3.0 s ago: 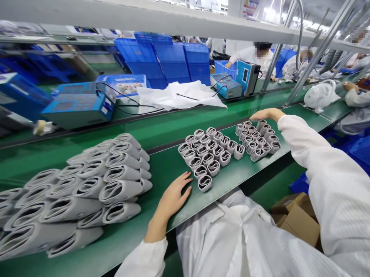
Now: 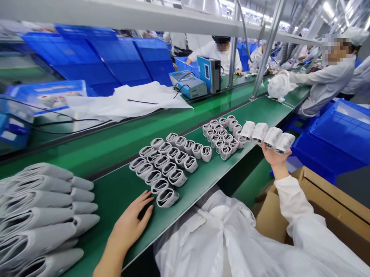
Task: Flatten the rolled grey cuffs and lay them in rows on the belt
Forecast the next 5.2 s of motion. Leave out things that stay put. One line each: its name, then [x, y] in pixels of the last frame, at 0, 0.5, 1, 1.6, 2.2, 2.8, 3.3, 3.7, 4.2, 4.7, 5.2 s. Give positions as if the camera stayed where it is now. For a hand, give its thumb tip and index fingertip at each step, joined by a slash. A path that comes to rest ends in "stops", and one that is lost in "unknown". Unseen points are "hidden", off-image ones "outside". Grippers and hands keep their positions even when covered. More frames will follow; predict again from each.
row of four grey cuffs: [266, 136] [241, 122] [242, 128] [237, 134] [239, 129] [241, 127] [240, 126] [240, 126] [238, 135] [243, 124] [232, 131]
single rolled grey cuff: hidden hidden [222, 121] [224, 122] [215, 104] [207, 111] [205, 108] [204, 113] [204, 127] [223, 108] [222, 120]
left hand: [152, 206]/[154, 199] [190, 186]/[198, 179] [230, 143]/[232, 132] [224, 127]/[228, 121] [215, 100]/[220, 106] [206, 97]/[214, 107] [204, 97]/[210, 108] [201, 100]/[210, 114] [211, 114]/[206, 133] [210, 99]/[217, 107] [177, 152]/[181, 147]
right hand: [290, 146]/[279, 137] [251, 128]/[248, 119] [252, 138]/[250, 126] [241, 146]/[240, 143] [249, 134]/[245, 127] [258, 124]/[251, 123] [255, 122]/[245, 122] [256, 124]/[248, 121] [254, 129]/[246, 128] [258, 128]/[253, 122] [239, 136]/[237, 131]

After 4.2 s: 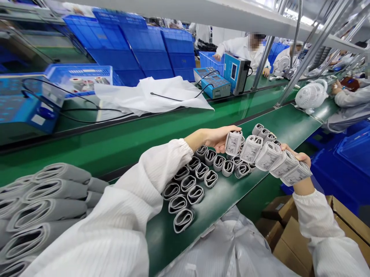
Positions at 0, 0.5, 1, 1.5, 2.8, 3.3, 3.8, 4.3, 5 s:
row of four grey cuffs: [275, 161] [281, 148] [258, 147] [261, 147] [253, 144] stops
single rolled grey cuff: [234, 143] [256, 121] [246, 129] [246, 129] [242, 127] stops
row of five grey cuffs: [172, 190] [172, 190] [172, 190] [172, 190] [167, 196] [191, 209] [193, 209] [195, 203] [203, 192]
left hand: [244, 129]/[236, 150] [245, 112]/[249, 120] [202, 171]/[205, 162] [147, 215]/[149, 214] [190, 215]/[168, 195] [174, 170]/[160, 162] [195, 163]/[190, 151] [156, 158]/[156, 152] [169, 175]/[162, 158]
right hand: [292, 154]/[280, 150] [297, 154]/[290, 144] [263, 151]/[260, 145] [266, 150]/[263, 144] [191, 166]/[197, 150] [199, 186]/[205, 161] [210, 191]/[210, 170] [212, 184]/[215, 169] [215, 195]/[222, 172]

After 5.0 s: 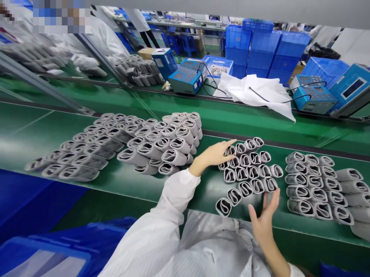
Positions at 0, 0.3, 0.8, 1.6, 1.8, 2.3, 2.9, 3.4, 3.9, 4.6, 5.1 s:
row of five grey cuffs: [246, 190] [223, 170] [219, 185] [237, 178] [237, 176] [235, 192] [230, 196] [219, 207] [230, 197] [234, 193] [234, 193]
row of five grey cuffs: hidden [234, 172] [233, 180] [242, 165] [242, 166] [246, 166] [238, 176] [230, 185] [238, 177] [242, 174] [242, 174]
row of five grey cuffs: hidden hidden hidden [243, 154] [240, 151] [240, 151] [235, 152] [216, 160] [204, 167] stops
row of five grey cuffs: hidden hidden hidden [241, 142] [239, 140] [239, 140] [239, 140] [239, 140] [237, 144] [242, 142] [252, 117]
left hand: [234, 158]/[234, 142] [227, 183]/[228, 166] [220, 199]/[219, 174] [247, 195]/[247, 174] [243, 188]/[244, 166] [235, 215]/[237, 196] [243, 196]/[243, 176] [235, 208]/[235, 185] [243, 195]/[243, 176] [230, 137]/[224, 131] [229, 115]/[222, 107]
right hand: [254, 202]/[274, 189] [262, 172]/[261, 160] [261, 165]/[261, 167] [243, 151]/[244, 137] [259, 158]/[266, 143] [260, 175]/[273, 161] [259, 158]/[265, 154] [256, 167]/[266, 162] [256, 144]/[261, 138] [263, 143]/[265, 140] unknown

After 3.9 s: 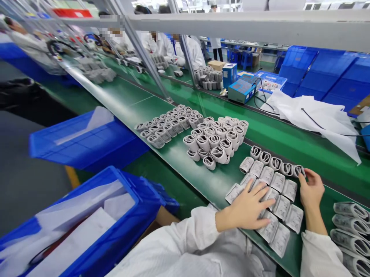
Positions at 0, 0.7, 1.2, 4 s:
row of five grey cuffs: [276, 164] [285, 164] [313, 145] [334, 140]
left hand: [272, 223]/[275, 201] [272, 154]/[265, 146] [281, 135]/[274, 125] [291, 150]/[275, 111]
right hand: [298, 172]/[304, 168] [306, 174]/[308, 171] unknown

